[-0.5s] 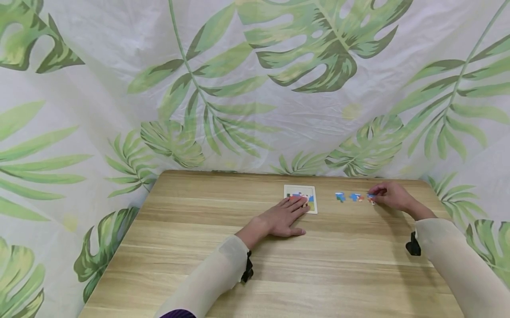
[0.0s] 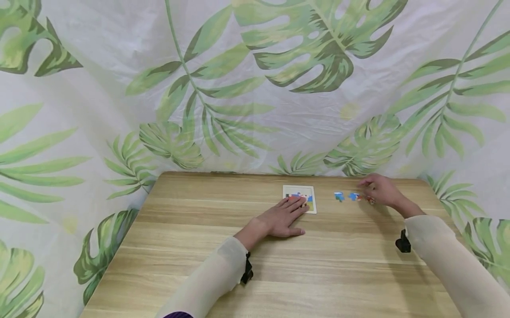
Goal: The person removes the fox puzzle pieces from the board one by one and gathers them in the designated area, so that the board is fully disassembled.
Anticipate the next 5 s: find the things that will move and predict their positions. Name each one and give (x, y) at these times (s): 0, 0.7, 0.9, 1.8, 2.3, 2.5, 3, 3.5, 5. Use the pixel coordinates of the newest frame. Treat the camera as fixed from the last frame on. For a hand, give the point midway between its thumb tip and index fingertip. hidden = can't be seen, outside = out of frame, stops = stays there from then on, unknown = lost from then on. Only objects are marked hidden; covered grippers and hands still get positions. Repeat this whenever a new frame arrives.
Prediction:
right hand: (349, 188) (325, 185) (318, 186) (288, 191) (286, 193) (284, 194) (283, 196) (282, 196) (282, 191)

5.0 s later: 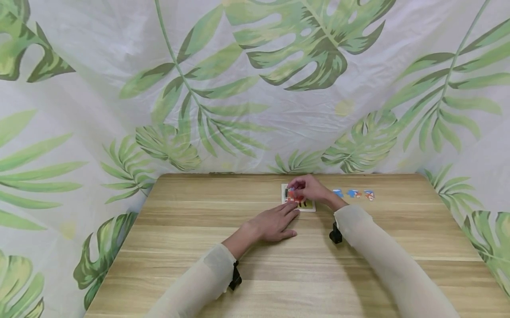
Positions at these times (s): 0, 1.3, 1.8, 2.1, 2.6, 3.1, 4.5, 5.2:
red and dark green puzzle piece: (290, 193) (317, 190) (330, 197) (337, 201) (344, 206) stops
right hand: (281, 190) (308, 187) (321, 194) (326, 199) (334, 204) (333, 204) (330, 199) (309, 196)

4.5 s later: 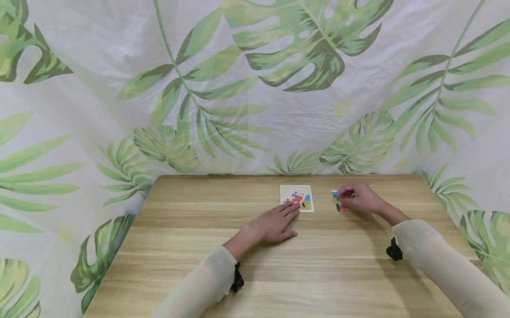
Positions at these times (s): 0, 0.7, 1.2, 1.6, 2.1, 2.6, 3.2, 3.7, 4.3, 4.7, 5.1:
right hand: (328, 200) (307, 197) (296, 195) (291, 193) (289, 195) (288, 195) (289, 196) (289, 196) (288, 193) stops

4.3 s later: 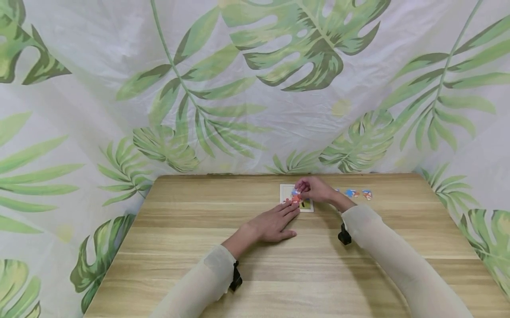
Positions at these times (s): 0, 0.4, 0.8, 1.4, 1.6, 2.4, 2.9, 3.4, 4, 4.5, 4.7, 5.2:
red puzzle piece with blue top: (296, 195) (296, 195) (298, 193) (306, 192) (311, 192) (333, 198) (346, 204) (356, 206) stops
right hand: (287, 193) (287, 191) (288, 190) (298, 187) (302, 188) (323, 194) (336, 198) (344, 201) stops

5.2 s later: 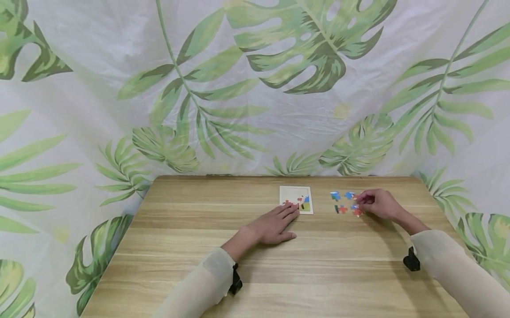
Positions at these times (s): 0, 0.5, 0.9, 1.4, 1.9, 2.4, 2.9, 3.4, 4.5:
right hand: (346, 204) (329, 198) (312, 196) (300, 194) (294, 196) stops

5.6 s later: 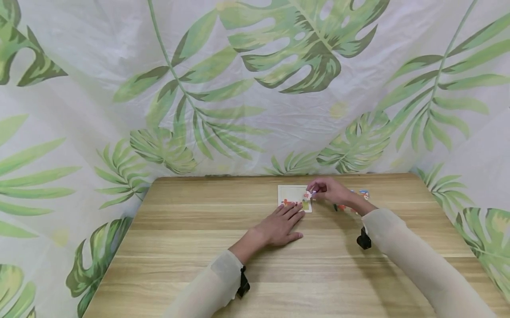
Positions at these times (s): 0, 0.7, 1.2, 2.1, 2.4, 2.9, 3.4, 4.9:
white and blue puzzle piece: (309, 195) (328, 200) (343, 202) (364, 203) (368, 205) stops
right hand: (299, 193) (316, 198) (331, 199) (352, 201) (356, 203) (359, 204) (358, 205) (347, 197)

